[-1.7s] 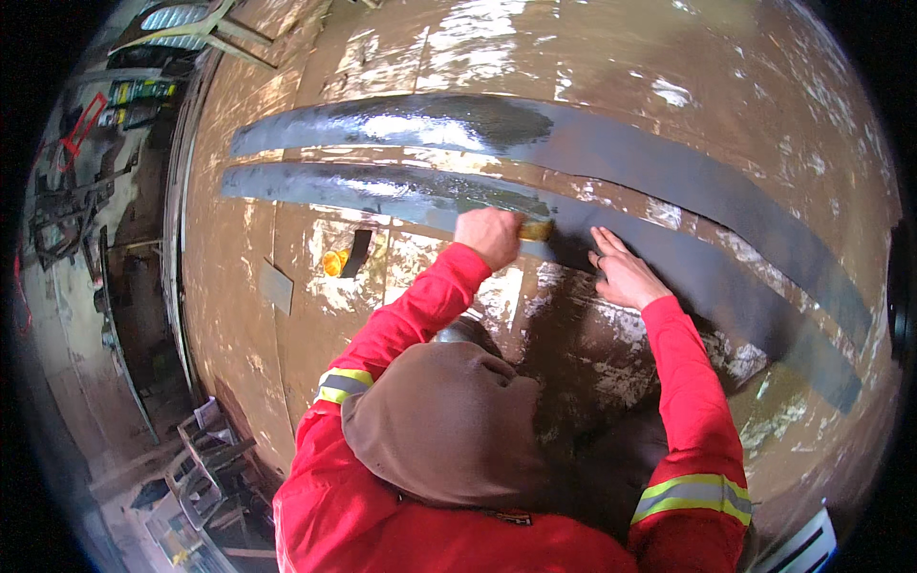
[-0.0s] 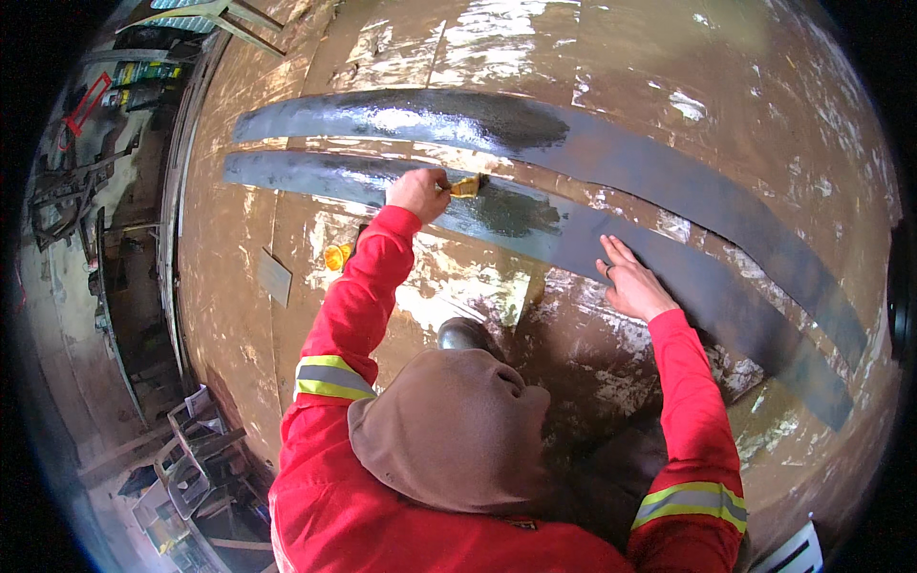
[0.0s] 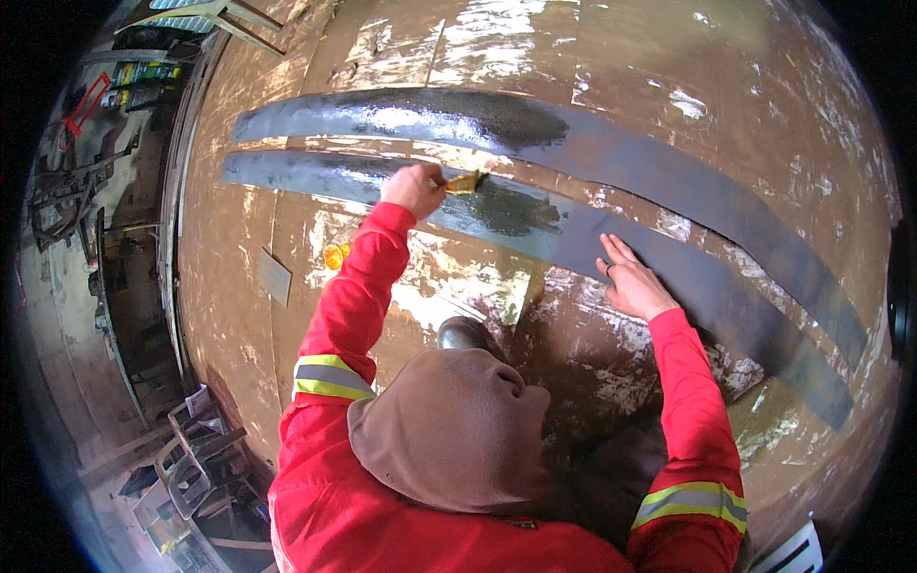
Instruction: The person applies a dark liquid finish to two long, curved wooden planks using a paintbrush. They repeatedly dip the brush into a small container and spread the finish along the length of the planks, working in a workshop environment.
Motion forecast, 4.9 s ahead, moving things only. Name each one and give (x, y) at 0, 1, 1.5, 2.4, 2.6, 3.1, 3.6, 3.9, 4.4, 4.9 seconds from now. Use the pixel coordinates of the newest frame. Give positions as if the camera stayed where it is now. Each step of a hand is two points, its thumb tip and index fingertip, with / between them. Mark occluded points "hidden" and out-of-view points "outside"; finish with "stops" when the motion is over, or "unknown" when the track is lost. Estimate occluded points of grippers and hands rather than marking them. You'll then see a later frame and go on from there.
yellow-handled paintbrush: (457, 183) (493, 183) (436, 211) (559, 244) (494, 211) (495, 201) (295, 278) (325, 264) (340, 256) (395, 297)
small yellow container with black handle piece: (335, 256) (335, 256) (335, 256) (335, 256) (335, 256) (335, 256) (335, 256) (335, 256) (339, 260) (401, 295)
left hand: (434, 188)/(432, 182) (476, 188)/(477, 180) (434, 215)/(429, 210) (531, 241)/(527, 236) (474, 212)/(472, 207) (479, 205)/(476, 201) (281, 283)/(279, 279) (310, 270)/(311, 268) (330, 258)/(331, 258) (384, 302)/(383, 295)
right hand: (614, 290)/(602, 264) (611, 283)/(599, 264) (611, 287)/(597, 262) (612, 284)/(598, 262) (610, 283)/(595, 260) (599, 291)/(591, 268) (611, 280)/(600, 253) (518, 288)/(517, 265) (376, 262)/(370, 229) (439, 308)/(434, 266)

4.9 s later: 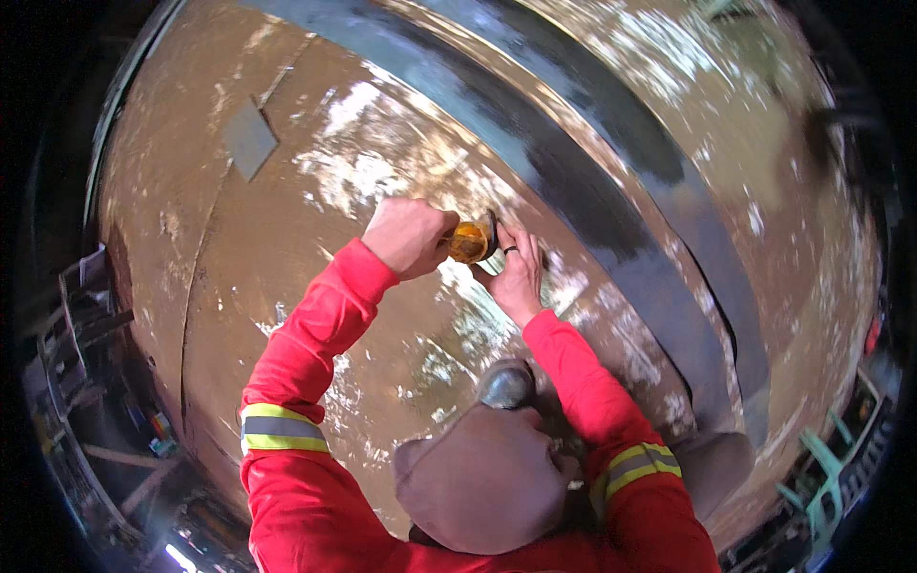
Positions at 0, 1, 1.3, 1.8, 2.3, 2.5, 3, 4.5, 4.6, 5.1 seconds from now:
yellow-handled paintbrush: (458, 241) (504, 312) (532, 301) (499, 296) (484, 308) (478, 302) (491, 311) (622, 231) (637, 252) (617, 233)
small yellow container with black handle piece: (468, 242) (534, 307) (538, 310) (532, 306) stops
left hand: (441, 240)/(441, 230) (468, 318)/(475, 307) (509, 298)/(511, 294) (473, 301)/(477, 285) (457, 334)/(454, 316) (453, 335)/(452, 322) (473, 338)/(474, 326) (618, 239)/(611, 232) (631, 257)/(621, 252) (614, 241)/(609, 229)
right hand: (477, 267)/(500, 222) (524, 316)/(553, 285) (523, 314)/(553, 285) (523, 313)/(549, 284) (528, 313)/(553, 284) (537, 316)/(561, 287) (641, 346)/(655, 314) (679, 393)/(679, 365) (678, 390)/(678, 363) (676, 385)/(677, 365)

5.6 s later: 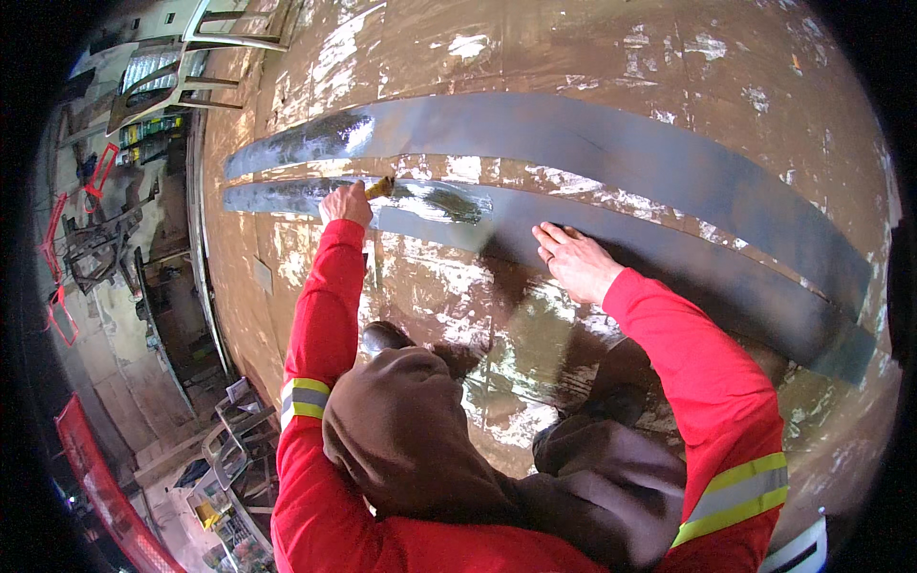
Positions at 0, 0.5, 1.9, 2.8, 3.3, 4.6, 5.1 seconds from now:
yellow-handled paintbrush: (377, 189) (374, 201) (346, 214) (428, 233) (390, 197) (417, 208) (405, 188)
left hand: (365, 196)/(364, 194) (363, 204)/(360, 201) (347, 216)/(346, 213) (409, 239)/(406, 233) (377, 208)/(378, 203) (406, 216)/(409, 210) (394, 190)/(395, 186)
right hand: (567, 277)/(549, 252) (566, 271)/(544, 245) (585, 274)/(560, 245) (584, 271)/(561, 245) stops

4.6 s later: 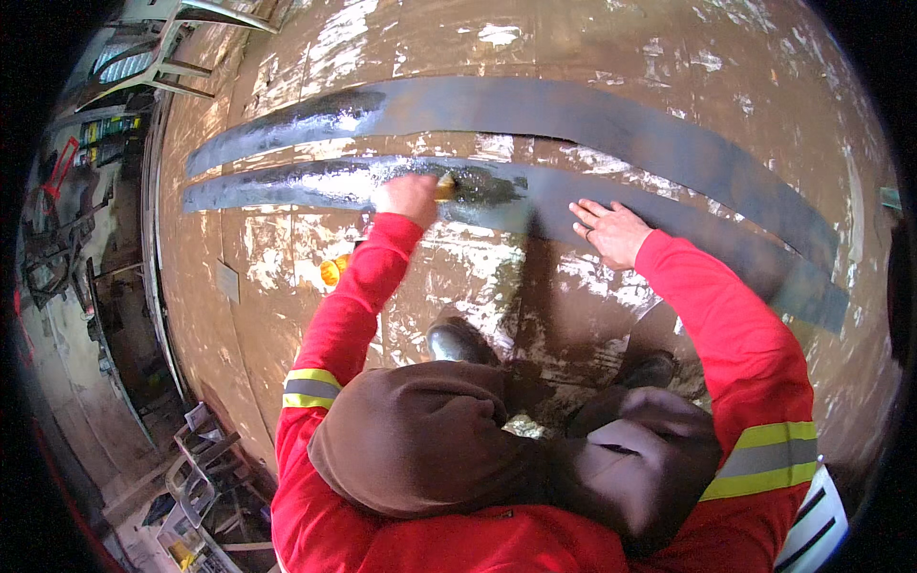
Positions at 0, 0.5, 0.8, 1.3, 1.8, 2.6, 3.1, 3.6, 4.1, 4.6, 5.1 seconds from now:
yellow-handled paintbrush: (441, 186) (428, 165) (524, 180) (370, 164) (413, 172) (445, 167) (443, 206) (485, 211) (422, 218) (316, 279) (346, 266)
left hand: (430, 194)/(431, 189) (416, 167)/(415, 164) (501, 180)/(498, 176) (357, 173)/(357, 170) (401, 166)/(396, 162) (438, 171)/(435, 167) (432, 204)/(426, 201) (461, 217)/(460, 213) (395, 226)/(390, 221) (304, 288)/(302, 285) (335, 263)/(335, 265)
right hand: (606, 257)/(580, 227) (603, 252)/(581, 228) (603, 252)/(582, 227) (609, 254)/(584, 228) (606, 252)/(582, 226) (610, 267)/(591, 236) (609, 270)/(589, 237) (617, 274)/(593, 235) (627, 276)/(603, 235) stops

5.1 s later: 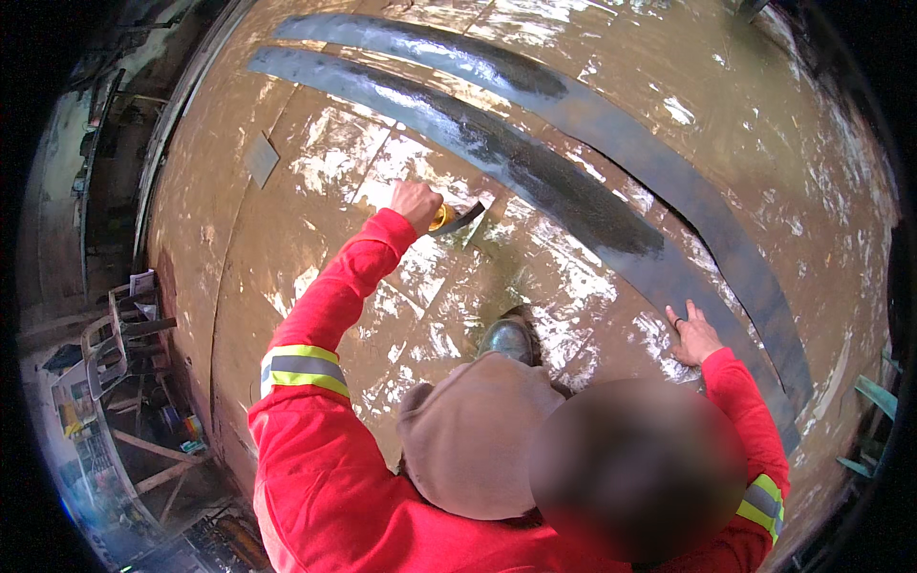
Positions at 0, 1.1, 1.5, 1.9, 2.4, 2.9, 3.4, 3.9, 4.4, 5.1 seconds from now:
yellow-handled paintbrush: (437, 215) (452, 239) (453, 244) (459, 251) (464, 249) (439, 235) (590, 243) (663, 257) (711, 297) (705, 295)
left hand: (427, 205)/(425, 207) (429, 248)/(425, 236) (434, 256)/(437, 257) (452, 270)/(450, 263) (449, 271)/(452, 265) (415, 265)/(425, 257) (560, 256)/(557, 248) (654, 247)/(649, 241) (707, 282)/(702, 278) (702, 283)/(700, 277)
right hand: (675, 352)/(672, 307) (676, 346)/(670, 308) (674, 348)/(671, 307) (675, 349)/(672, 307) (676, 351)/(672, 307) (682, 353)/(678, 314) (708, 365)/(706, 335) (715, 373)/(716, 342) stops

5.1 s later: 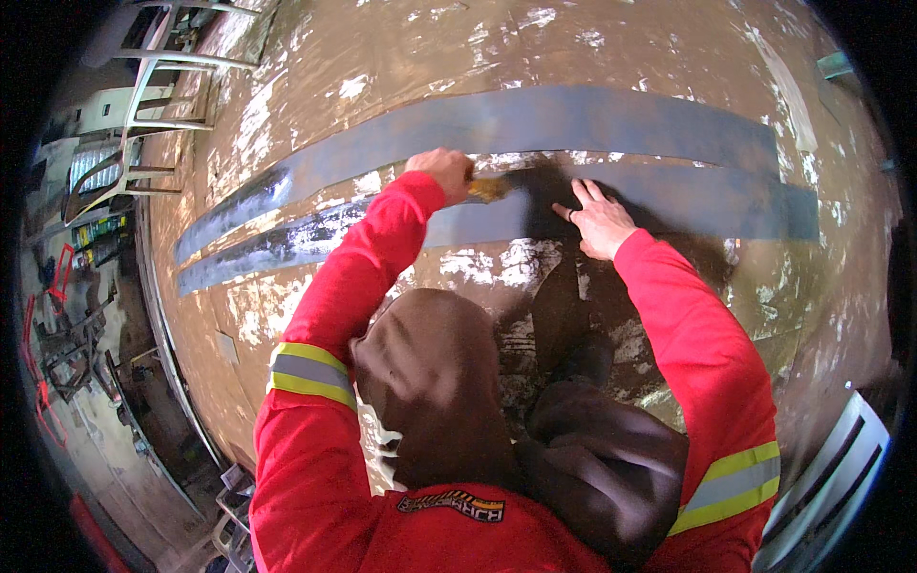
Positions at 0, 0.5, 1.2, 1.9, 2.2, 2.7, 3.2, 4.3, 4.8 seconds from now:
yellow-handled paintbrush: (483, 188) (451, 220) (454, 225) (404, 243) (387, 235) (392, 239) (432, 222) (374, 203) (386, 198)
left hand: (460, 186)/(463, 180) (434, 217)/(434, 213) (433, 224)/(432, 217) (391, 243)/(391, 239) (371, 241)/(371, 231) (369, 250)/(368, 243) (403, 233)/(406, 223) (363, 202)/(365, 200) (376, 196)/(373, 193)
right hand: (587, 232)/(559, 207) (591, 237)/(561, 205) (591, 234)/(560, 207) (595, 236)/(562, 207) (593, 238)/(563, 206) (578, 246)/(548, 211) (581, 250)/(549, 213) (566, 230)/(544, 215) (563, 227)/(543, 213)

